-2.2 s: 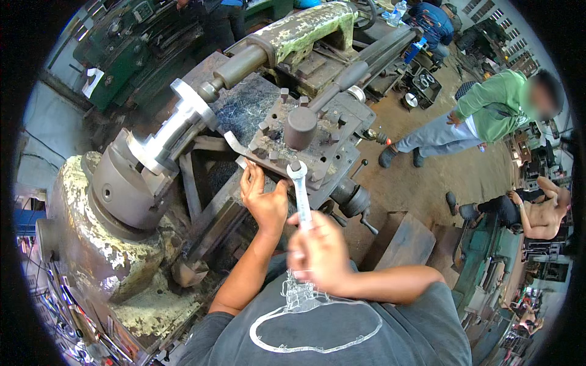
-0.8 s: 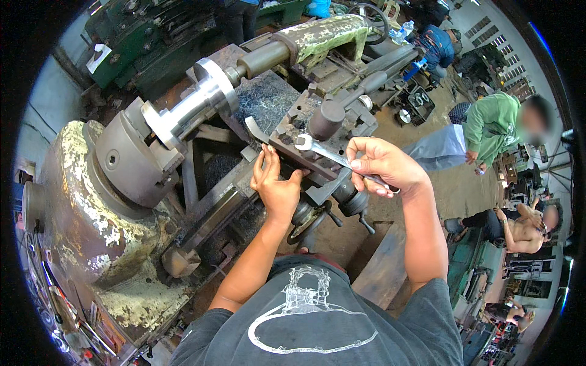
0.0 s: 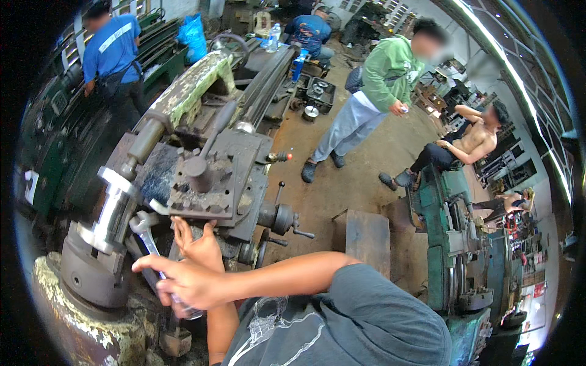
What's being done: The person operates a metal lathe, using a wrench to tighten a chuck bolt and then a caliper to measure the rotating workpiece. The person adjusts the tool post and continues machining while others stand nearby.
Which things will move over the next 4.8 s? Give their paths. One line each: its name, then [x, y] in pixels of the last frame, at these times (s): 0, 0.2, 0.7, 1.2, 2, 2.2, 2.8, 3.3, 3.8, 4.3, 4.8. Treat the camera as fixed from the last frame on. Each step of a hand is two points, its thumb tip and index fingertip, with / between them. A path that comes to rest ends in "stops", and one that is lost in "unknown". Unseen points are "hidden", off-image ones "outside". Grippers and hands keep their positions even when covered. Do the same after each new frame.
silver combination wrench: [157, 258] [229, 213] [232, 210] [214, 241] [242, 212] [245, 208] [226, 210] [168, 245] [234, 203] [230, 207] [171, 256]
right hand: [164, 282]/[151, 268] [235, 229]/[230, 222] [248, 211]/[230, 207] [216, 246]/[210, 236] [250, 229]/[235, 219] [263, 215]/[257, 209] [243, 212]/[234, 209] [159, 265]/[159, 264] [255, 206]/[245, 205] [248, 208]/[240, 205] [180, 282]/[174, 278]

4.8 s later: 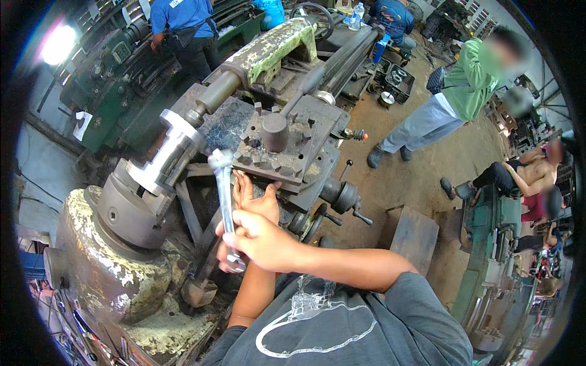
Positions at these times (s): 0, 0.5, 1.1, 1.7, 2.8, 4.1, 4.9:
silver combination wrench: [226, 209] [309, 169] [297, 176] [286, 181] [286, 211] [215, 195] hidden
left hand: [273, 186]/[239, 173] [271, 187]/[241, 170] [268, 189]/[241, 174] [255, 186]/[233, 173] [254, 191]/[229, 177] [181, 187]/[179, 176] [213, 142]/[207, 143]
right hand: [228, 237]/[222, 232] [336, 171]/[322, 169] [320, 181]/[306, 179] [291, 193]/[291, 205] [293, 230]/[293, 238] [204, 214]/[205, 203] [285, 251]/[278, 236]

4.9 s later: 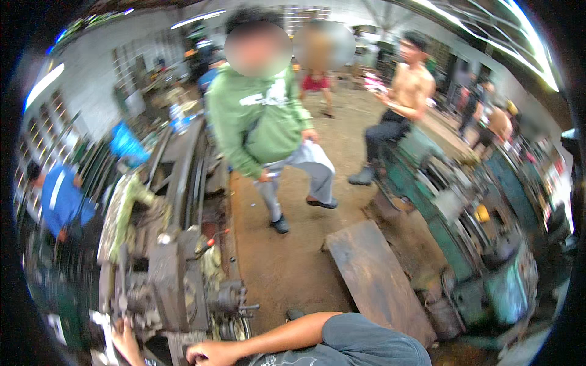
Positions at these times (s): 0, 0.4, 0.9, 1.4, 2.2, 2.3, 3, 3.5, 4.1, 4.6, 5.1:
silver combination wrench: hidden hidden [131, 335] [129, 331] [125, 330] [125, 330] [125, 335] [139, 350] [136, 342] [134, 338] [131, 330]
left hand: [124, 320]/[123, 321] [126, 325]/[122, 326] [135, 333]/[131, 331] [133, 327]/[129, 329] [130, 324]/[127, 333] [130, 323]/[128, 331] [129, 328]/[130, 331] [138, 345]/[129, 339] [136, 336]/[127, 327] [136, 335]/[128, 324] [134, 333]/[122, 320]
right hand: outside/[189, 360] [224, 319]/[222, 314] [172, 319]/[169, 312] [105, 283]/[105, 272] [107, 286]/[110, 277] [107, 287]/[111, 278] [108, 286]/[110, 277] [108, 285]/[111, 279] stops

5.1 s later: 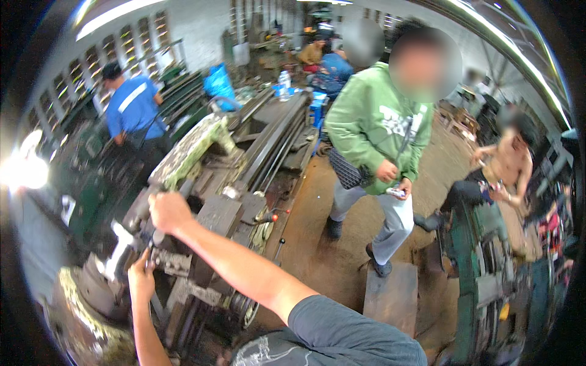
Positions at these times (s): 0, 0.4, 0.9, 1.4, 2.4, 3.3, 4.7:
silver combination wrench: [148, 260] [154, 289] [146, 285] [163, 285] [170, 280] [168, 284] [174, 292]
left hand: [150, 263]/[145, 246] [154, 265]/[147, 255] [151, 265]/[147, 252] [137, 270]/[136, 272] [155, 254]/[157, 249] [151, 260]/[149, 250] [160, 272]/[155, 256]
right hand: [154, 208]/[158, 207] [155, 207]/[160, 202] [154, 207]/[160, 204] [187, 302]/[180, 288] [182, 290]/[175, 280] [169, 292]/[165, 293] [174, 292]/[180, 315]

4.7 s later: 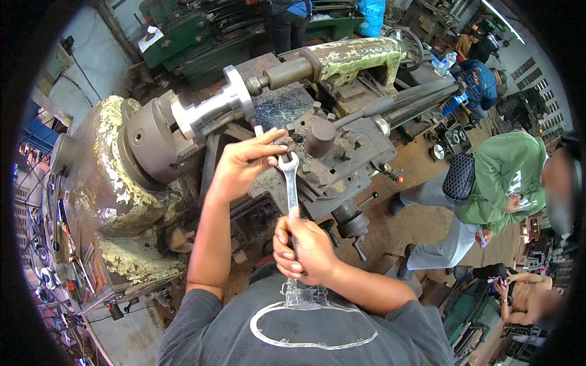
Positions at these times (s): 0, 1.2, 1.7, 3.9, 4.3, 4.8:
silver combination wrench: [293, 203] [298, 195] [284, 196] [296, 215] [333, 205] [331, 190]
left hand: [278, 163]/[283, 142] [288, 167]/[298, 152] [280, 169]/[291, 152] [274, 180]/[275, 170] [285, 170]/[282, 156] [296, 161]/[302, 145]
right hand: [292, 203]/[284, 236] [298, 200]/[293, 230] [278, 197]/[269, 225] [294, 238]/[293, 229] [343, 228]/[343, 217] [344, 203]/[340, 199]

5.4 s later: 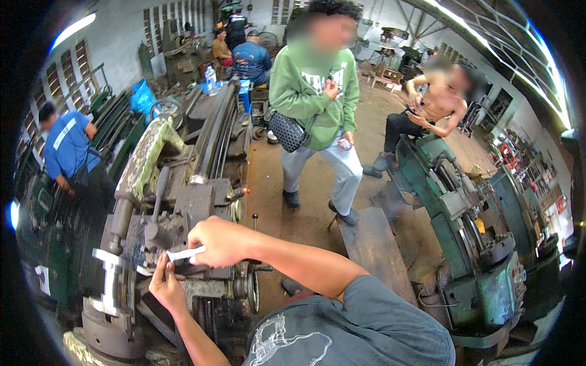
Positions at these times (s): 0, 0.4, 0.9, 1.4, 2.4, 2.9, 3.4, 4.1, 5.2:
silver combination wrench: [190, 253] [197, 246] [191, 229] [189, 226] [206, 277] [205, 274] [201, 283] [197, 282] [193, 281]
left hand: [168, 263]/[164, 253] [175, 257]/[170, 246] [178, 254]/[168, 243] [175, 255]/[165, 244] [186, 267]/[177, 258] [187, 264]/[176, 254] [183, 264]/[178, 253] [189, 280]/[206, 272] [182, 274]/[190, 273]
right hand: [197, 259]/[199, 255] [208, 250]/[203, 246] [202, 220]/[197, 221] [201, 216]/[194, 217] [221, 293]/[213, 277] [218, 292]/[209, 275] [205, 287]/[198, 287] [196, 298]/[219, 309] [200, 285]/[206, 301]

